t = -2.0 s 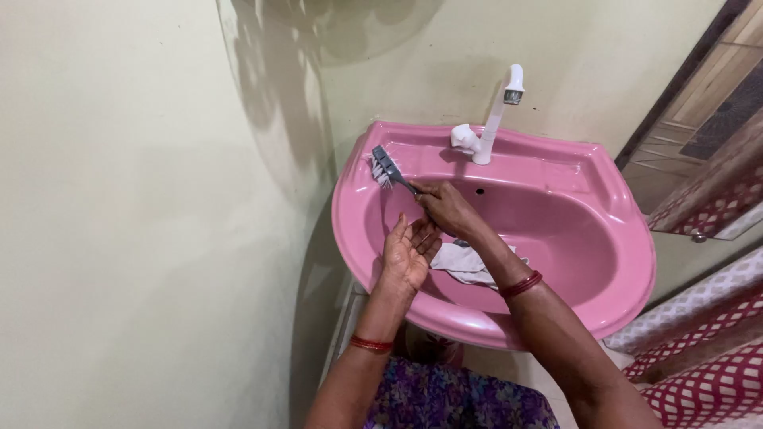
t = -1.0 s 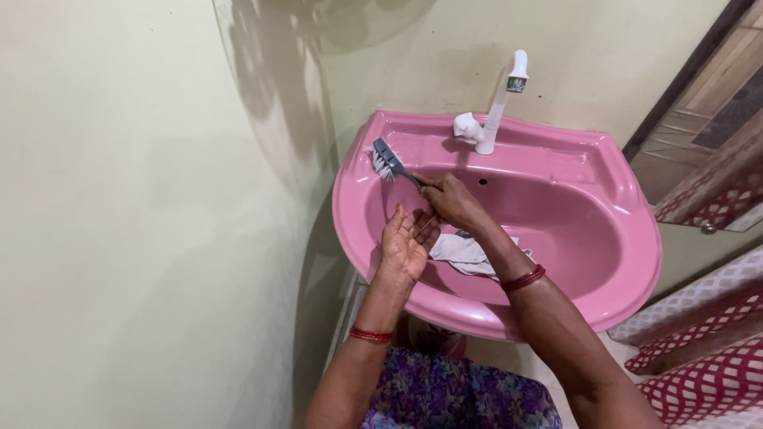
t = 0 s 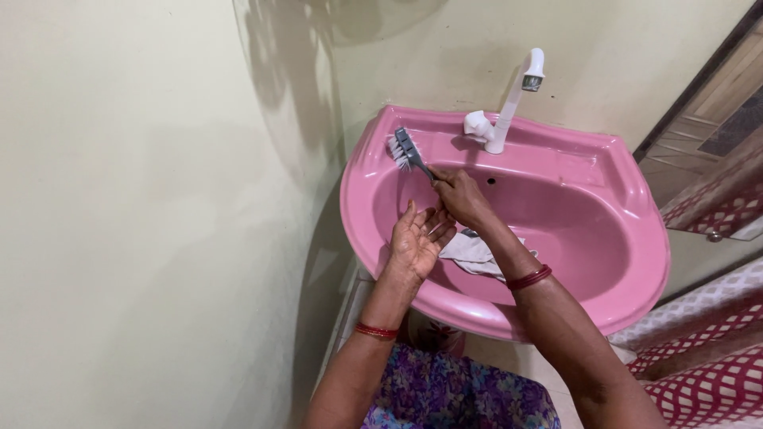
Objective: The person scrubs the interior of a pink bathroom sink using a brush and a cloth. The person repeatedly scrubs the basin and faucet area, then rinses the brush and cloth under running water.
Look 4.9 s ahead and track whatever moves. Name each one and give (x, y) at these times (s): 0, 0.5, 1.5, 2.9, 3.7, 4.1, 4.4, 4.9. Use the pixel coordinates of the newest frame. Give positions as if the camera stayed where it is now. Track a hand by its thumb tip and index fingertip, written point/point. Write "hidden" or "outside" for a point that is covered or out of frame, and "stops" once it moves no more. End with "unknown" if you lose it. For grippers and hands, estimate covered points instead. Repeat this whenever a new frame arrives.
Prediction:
grey scrub brush with white bristles: (418, 162) (402, 157) (383, 175) (444, 144) (484, 169) (515, 172) (558, 173) (569, 164)
left hand: (411, 202)/(437, 207) (408, 200)/(436, 202) (403, 199)/(431, 203) (405, 206)/(431, 212) (410, 207)/(429, 214) (419, 209)/(436, 215) (458, 206)/(471, 220) (512, 188)/(505, 202)
right hand: (438, 184)/(430, 168) (428, 182)/(418, 165) (409, 193)/(400, 177) (452, 159)/(451, 141) (501, 185)/(493, 179) (537, 192)/(529, 183) (571, 188)/(562, 183) (575, 183)/(570, 174)

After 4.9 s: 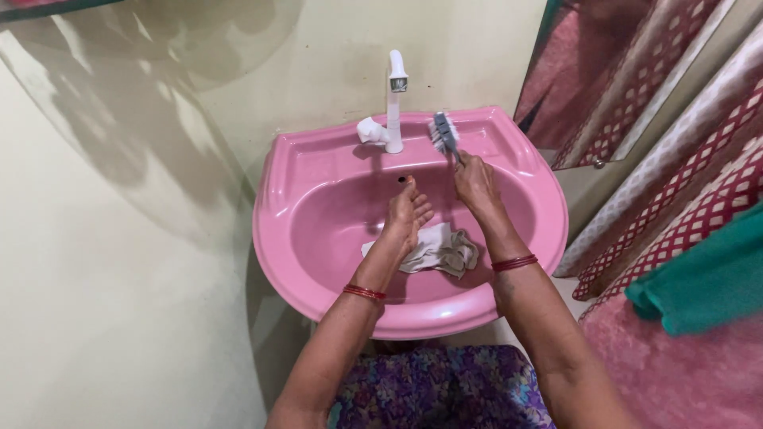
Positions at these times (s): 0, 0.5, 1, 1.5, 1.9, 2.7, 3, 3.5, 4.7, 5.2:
grey scrub brush with white bristles: (452, 145) (473, 147) (480, 143) (476, 143) (473, 141) (463, 141) (471, 144) (480, 146) (533, 150) (509, 122)
left hand: (411, 181)/(415, 194) (433, 188)/(447, 197) (433, 186)/(446, 198) (436, 183)/(450, 200) (433, 182)/(444, 197) (440, 181)/(456, 189) (442, 182)/(457, 187) (440, 180)/(463, 197) (490, 217)/(493, 211) (503, 242)/(492, 237)
right hand: (462, 161)/(457, 154) (468, 162)/(458, 167) (470, 157)/(463, 159) (469, 157)/(460, 160) (467, 153)/(460, 158) (462, 158)/(456, 161) (468, 159)/(463, 161) (477, 159)/(468, 164) (549, 167)/(545, 150) (522, 135)/(516, 123)

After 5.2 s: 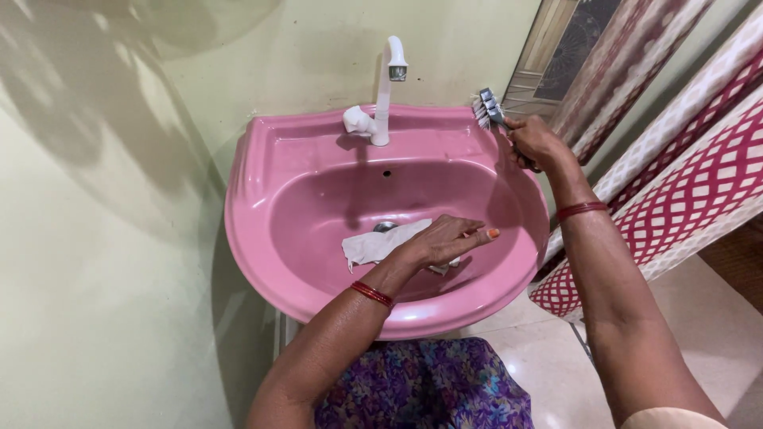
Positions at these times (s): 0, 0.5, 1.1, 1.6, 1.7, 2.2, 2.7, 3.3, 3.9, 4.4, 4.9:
grey scrub brush with white bristles: (500, 120) (527, 164) (503, 118) (477, 141) (471, 138) (456, 146) (462, 150) (445, 149) (461, 144) (436, 145) (417, 150)
left hand: (496, 240)/(479, 235) (500, 235)/(485, 230) (492, 226)/(475, 237) (488, 216)/(473, 222) (473, 206)/(455, 229) (441, 200)/(453, 203) (442, 196)/(447, 199) (441, 193)/(446, 199) (440, 191)/(448, 194) (423, 182)/(442, 202) (421, 178)/(447, 206)
right hand: (512, 134)/(505, 122) (548, 185)/(542, 168) (514, 136)/(505, 127) (491, 155)/(482, 152) (478, 149)/(471, 158) (462, 155)/(453, 152) (460, 161)/(453, 165) (451, 162)/(445, 169) (460, 159)/(450, 164) (443, 162)/(436, 171) (438, 168)/(430, 175)

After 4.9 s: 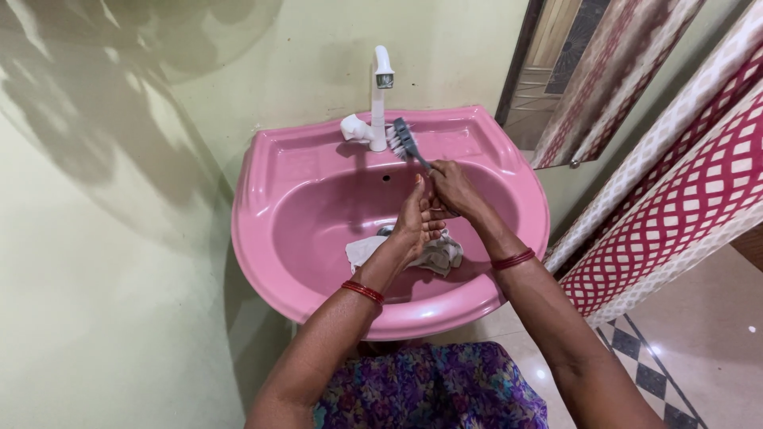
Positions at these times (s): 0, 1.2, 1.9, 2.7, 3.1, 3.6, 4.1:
grey scrub brush with white bristles: (414, 151) (443, 159) (446, 157) (457, 147) stops
left hand: (417, 178)/(446, 205) (438, 198)/(448, 213) (417, 186)/(424, 188) (441, 191)/(434, 170) (448, 197)/(441, 173) (449, 190)/(442, 168) (450, 191)/(441, 171)
right hand: (435, 167)/(428, 175) (441, 167)/(435, 171) (438, 170)/(430, 156) (445, 163)/(447, 151) (450, 165)/(450, 151) (445, 162)/(451, 149) (436, 161)/(447, 144)

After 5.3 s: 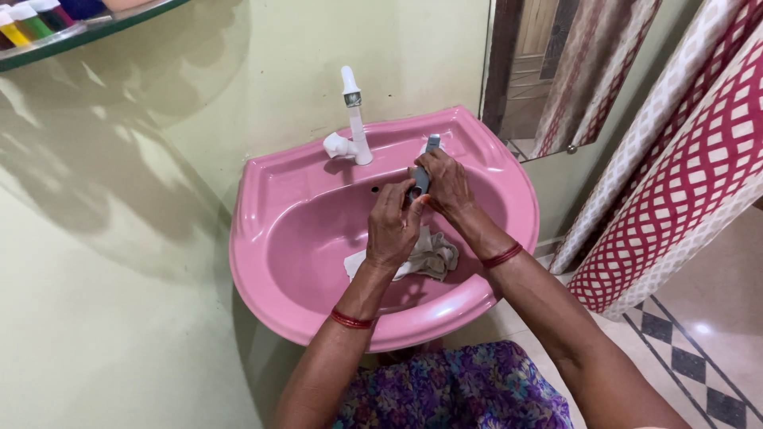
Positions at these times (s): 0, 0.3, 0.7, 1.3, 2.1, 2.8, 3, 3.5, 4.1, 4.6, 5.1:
grey scrub brush with white bristles: (427, 162) (420, 161) (413, 165) (395, 168) (391, 177) (436, 163) (441, 167) (425, 174) (409, 175) (393, 179) (379, 182)
left hand: (424, 199)/(412, 182) (433, 206)/(417, 187) (435, 209)/(418, 188) (432, 210)/(411, 190) (435, 216)/(414, 200) (405, 201)/(408, 200) (406, 204)/(412, 208) (412, 207)/(420, 211) (404, 208)/(416, 212) (402, 209)/(415, 213) (386, 210)/(396, 221)
right hand: (411, 168)/(417, 160) (407, 170)/(411, 158) (403, 172)/(405, 161) (392, 185)/(385, 162) (392, 183)/(386, 168) (432, 168)/(429, 156) (431, 161)/(433, 169) (411, 175)/(412, 176) (405, 184)/(412, 202) (395, 188)/(403, 206) (380, 187)/(388, 203)

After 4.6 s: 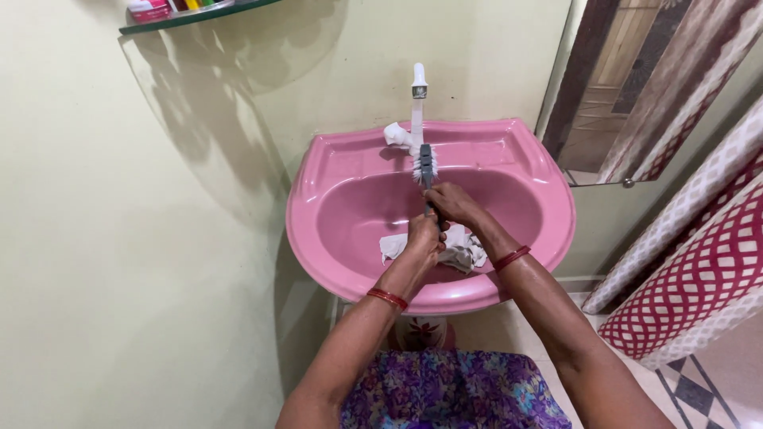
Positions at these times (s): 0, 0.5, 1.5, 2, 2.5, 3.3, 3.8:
grey scrub brush with white bristles: (428, 182) (415, 183) (353, 194) (346, 196) (362, 177) (361, 168) (362, 166)
left hand: (433, 211)/(445, 217) (417, 211)/(426, 221) (366, 224)/(379, 228) (348, 222)/(368, 226) (360, 207)/(366, 201) (365, 183)/(363, 181) (369, 179)/(361, 170)
right hand: (428, 191)/(434, 209) (415, 189)/(419, 205) (359, 205)/(367, 224) (353, 204)/(352, 219) (371, 184)/(361, 192) (373, 179)/(367, 193) (372, 178)/(374, 193)

